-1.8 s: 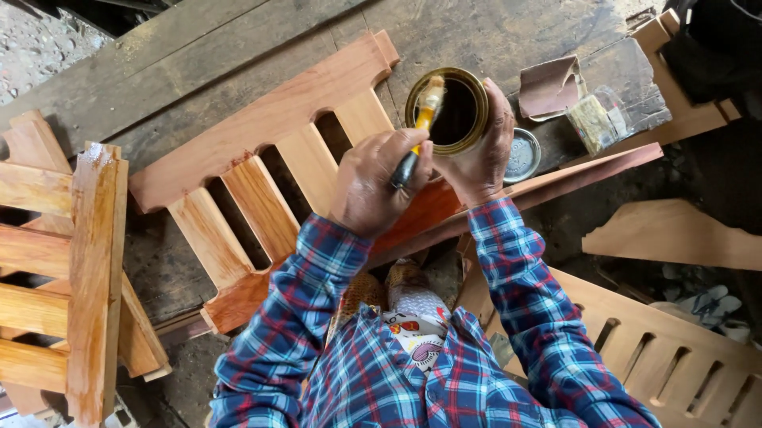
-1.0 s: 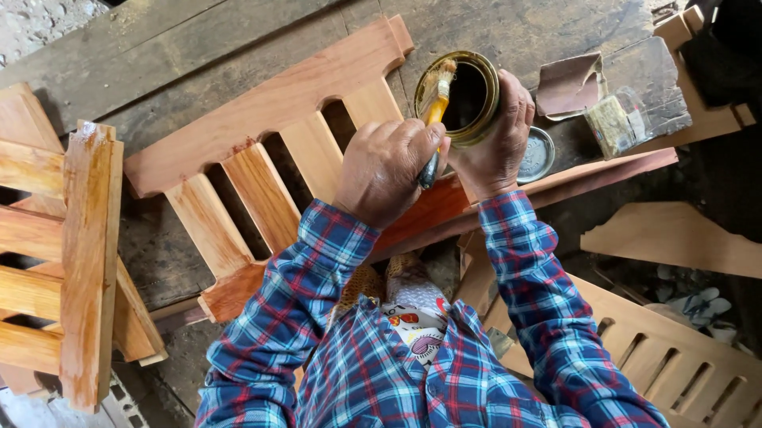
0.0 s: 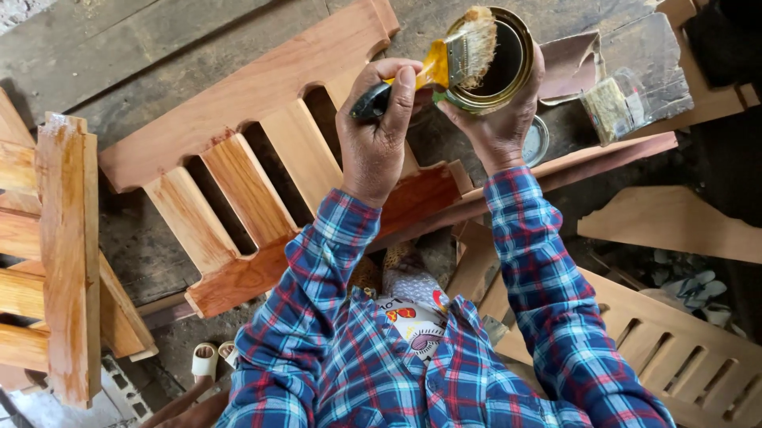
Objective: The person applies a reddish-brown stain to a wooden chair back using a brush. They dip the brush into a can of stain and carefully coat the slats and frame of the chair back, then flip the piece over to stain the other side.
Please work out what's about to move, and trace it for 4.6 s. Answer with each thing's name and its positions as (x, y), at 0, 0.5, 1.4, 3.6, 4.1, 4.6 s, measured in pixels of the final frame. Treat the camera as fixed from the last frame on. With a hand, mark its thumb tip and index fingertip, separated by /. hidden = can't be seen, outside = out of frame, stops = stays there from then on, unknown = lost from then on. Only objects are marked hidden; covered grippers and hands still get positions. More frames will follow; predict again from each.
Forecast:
paintbrush with yellow and black handle: (433, 67) (419, 73) (255, 121) (307, 213) (312, 183) hidden
open green and yellow stain can: (487, 64) (474, 84) stops
left hand: (408, 75)/(420, 73) (386, 81)/(400, 80) (201, 139)/(236, 121) (311, 218)/(313, 220) (326, 177)/(319, 187) unknown
right hand: (443, 99)/(531, 43) (474, 142)/(542, 97) (477, 193)/(478, 185) (476, 187)/(478, 178) stops

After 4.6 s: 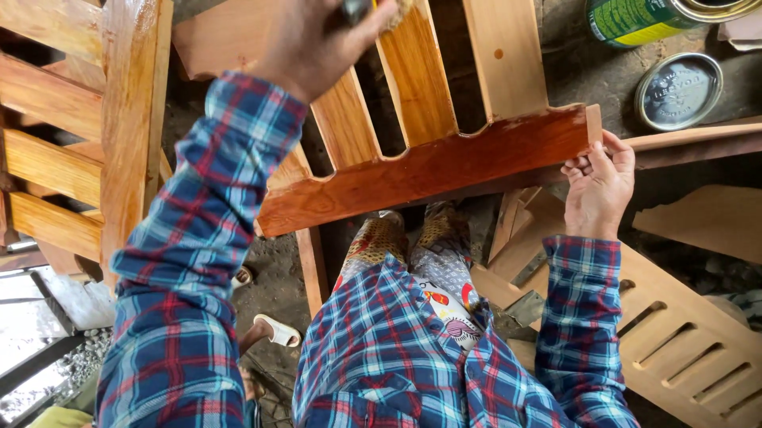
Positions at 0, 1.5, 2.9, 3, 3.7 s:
paintbrush with yellow and black handle: hidden (435, 49) (316, 53) (298, 53) (325, 191)
wooden four-slat chair back with a dark red rail: (380, 95) (363, 108) (345, 109) (353, 109) (373, 110)
right hand: (597, 143)/(602, 135) (610, 187)/(596, 170) (601, 222)/(592, 200) (605, 223)/(597, 201) (631, 212)/(612, 206)

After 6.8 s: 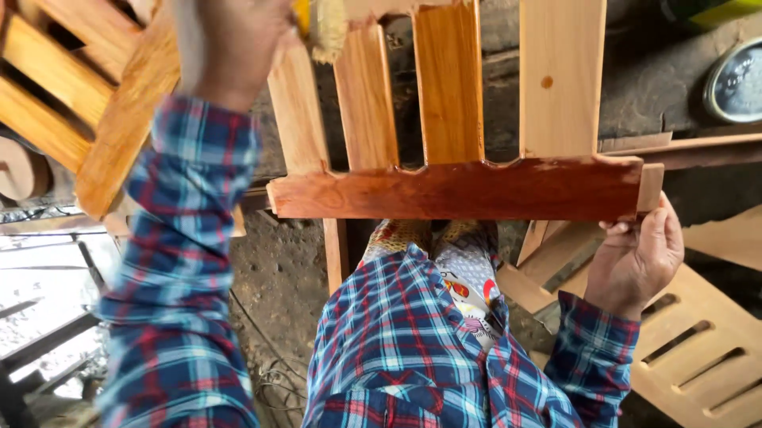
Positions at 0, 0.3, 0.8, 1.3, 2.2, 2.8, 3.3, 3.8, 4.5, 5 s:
paintbrush with yellow and black handle: hidden (260, 59) (282, 169) (298, 102) (211, 66) (254, 99) (285, 160) (306, 170) (285, 195) (238, 67)
wooden four-slat chair back with a dark red rail: (404, 93) (405, 93) (412, 90) (417, 95) (418, 89) (432, 82) (426, 88) (428, 85) (435, 85) (440, 84)
right hand: (661, 207)/(649, 187) (657, 212)/(645, 193) (660, 206)/(641, 197) (658, 216)/(648, 191) (649, 214)/(630, 211) (644, 183)/(635, 194) (618, 191)/(613, 198) (647, 197)/(623, 188) (642, 196)/(630, 188) (631, 194)/(627, 187)

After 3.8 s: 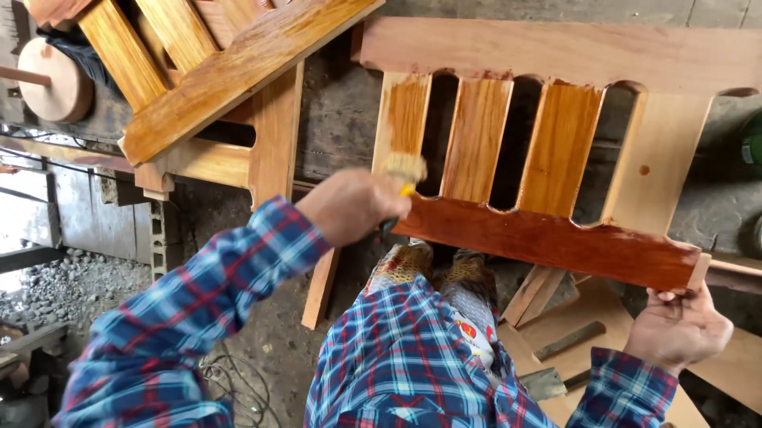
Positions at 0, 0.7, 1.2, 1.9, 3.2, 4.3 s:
paintbrush with yellow and black handle: (402, 191) (375, 209) (379, 78) (365, 154) (321, 106) (649, 216)
wooden four-slat chair back with a dark red rail: (517, 145) (517, 146) (522, 147) (518, 149) (507, 151) (488, 145)
left hand: (384, 201)/(389, 213) (348, 222)/(373, 231) (388, 86)/(381, 95) (369, 170)/(368, 168) (322, 93)/(318, 114) (662, 230)/(659, 220)
right hand: (708, 309)/(685, 294) (695, 304)/(683, 293) (686, 300)/(683, 292) (682, 304)/(675, 293) (683, 317)/(674, 336) (647, 296)/(640, 283)

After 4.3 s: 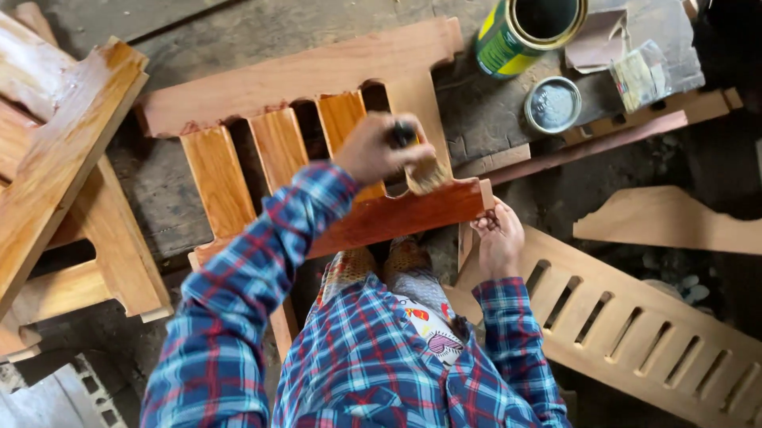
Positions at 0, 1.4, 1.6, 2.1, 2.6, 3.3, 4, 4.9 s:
paintbrush with yellow and black handle: (416, 151) (452, 159) (418, 70) (411, 164) (420, 215) (415, 189) (457, 104) hidden
wooden four-slat chair back with a dark red rail: (317, 152) (315, 148) (320, 150) (316, 152) (319, 155) (316, 151) (337, 166) (352, 162)
left hand: (429, 157)/(424, 150) (454, 158)/(455, 161) (426, 81)/(418, 82) (413, 179)/(414, 172) (416, 230)/(418, 224) (416, 205)/(416, 197) (470, 78)/(460, 81) (513, 129)/(510, 135)
right hand: (497, 208)/(490, 200) (492, 208)/(486, 200) (494, 209)/(487, 200) (492, 210)/(486, 202) (492, 209)/(486, 201) (491, 208)/(483, 201) (491, 232)/(484, 221) (498, 232)/(487, 219)

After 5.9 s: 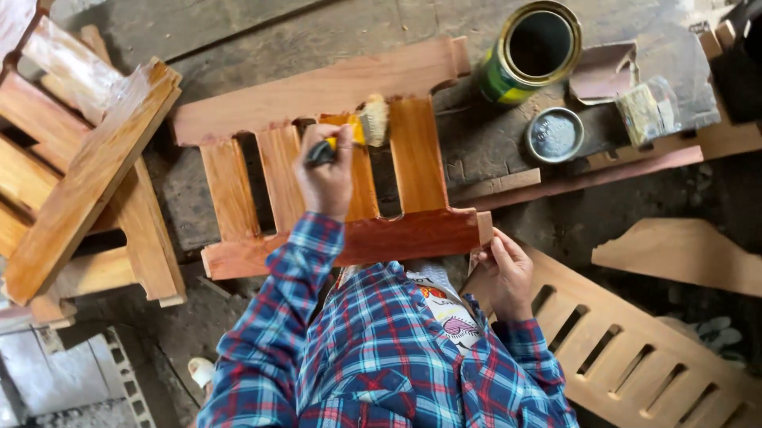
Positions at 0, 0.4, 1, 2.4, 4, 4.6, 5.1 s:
paintbrush with yellow and black handle: (350, 130) (369, 199) (382, 92) (190, 123) (294, 96) (190, 127) (465, 14)
left hand: (343, 126)/(341, 136) (370, 193)/(367, 202) (377, 82)/(374, 92) (192, 108)/(194, 112) (276, 87)/(290, 88) (166, 127)/(176, 135) (449, 1)/(443, 9)
right hand: (496, 241)/(493, 229) (496, 233)/(492, 222) (493, 229)/(486, 219) (498, 215)/(492, 208) (511, 211)/(507, 202) (561, 165)/(596, 144) (504, 101)/(600, 39)

